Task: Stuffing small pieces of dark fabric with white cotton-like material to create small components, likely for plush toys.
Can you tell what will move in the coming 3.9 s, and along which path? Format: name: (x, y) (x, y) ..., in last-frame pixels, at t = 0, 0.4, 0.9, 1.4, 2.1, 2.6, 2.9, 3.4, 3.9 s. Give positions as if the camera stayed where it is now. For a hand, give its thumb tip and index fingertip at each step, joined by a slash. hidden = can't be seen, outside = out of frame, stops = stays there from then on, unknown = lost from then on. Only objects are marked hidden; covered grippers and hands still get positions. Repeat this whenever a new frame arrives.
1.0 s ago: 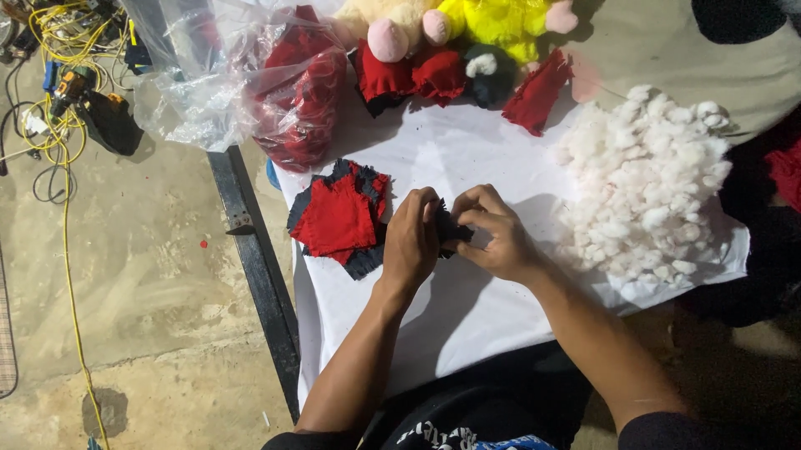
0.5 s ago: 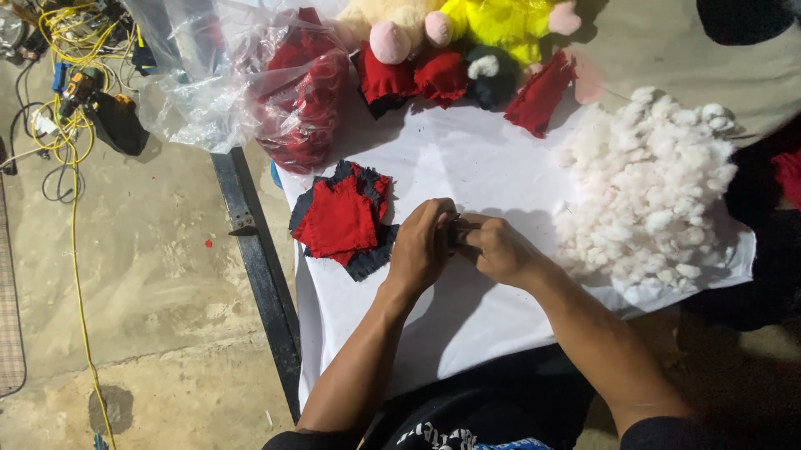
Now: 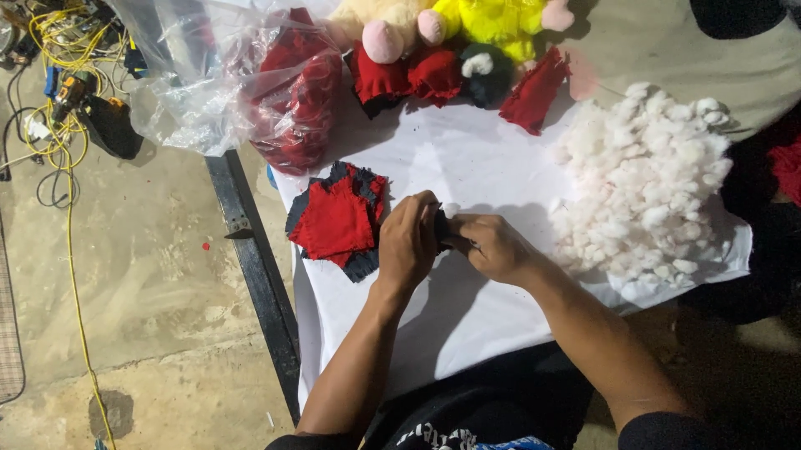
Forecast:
small dark stuffed fabric piece: (443, 226) (437, 213) (446, 224) (428, 192) (425, 182) (449, 204) (561, 78) (552, 61) (568, 73)
left hand: (430, 206)/(438, 206) (427, 206)/(420, 180) (431, 208)/(435, 195) (436, 204)/(401, 180) (417, 198)/(403, 181) (420, 196)/(419, 176) (415, 198)/(413, 182) (344, 193)/(347, 182) (347, 261)/(349, 238)
right hand: (457, 231)/(456, 246) (457, 224)/(447, 208) (463, 239)/(461, 250) (475, 213)/(477, 174) (458, 228)/(492, 226) (474, 208)/(461, 209) (575, 116)/(578, 92) (571, 104)/(555, 96) (523, 153)/(538, 126)

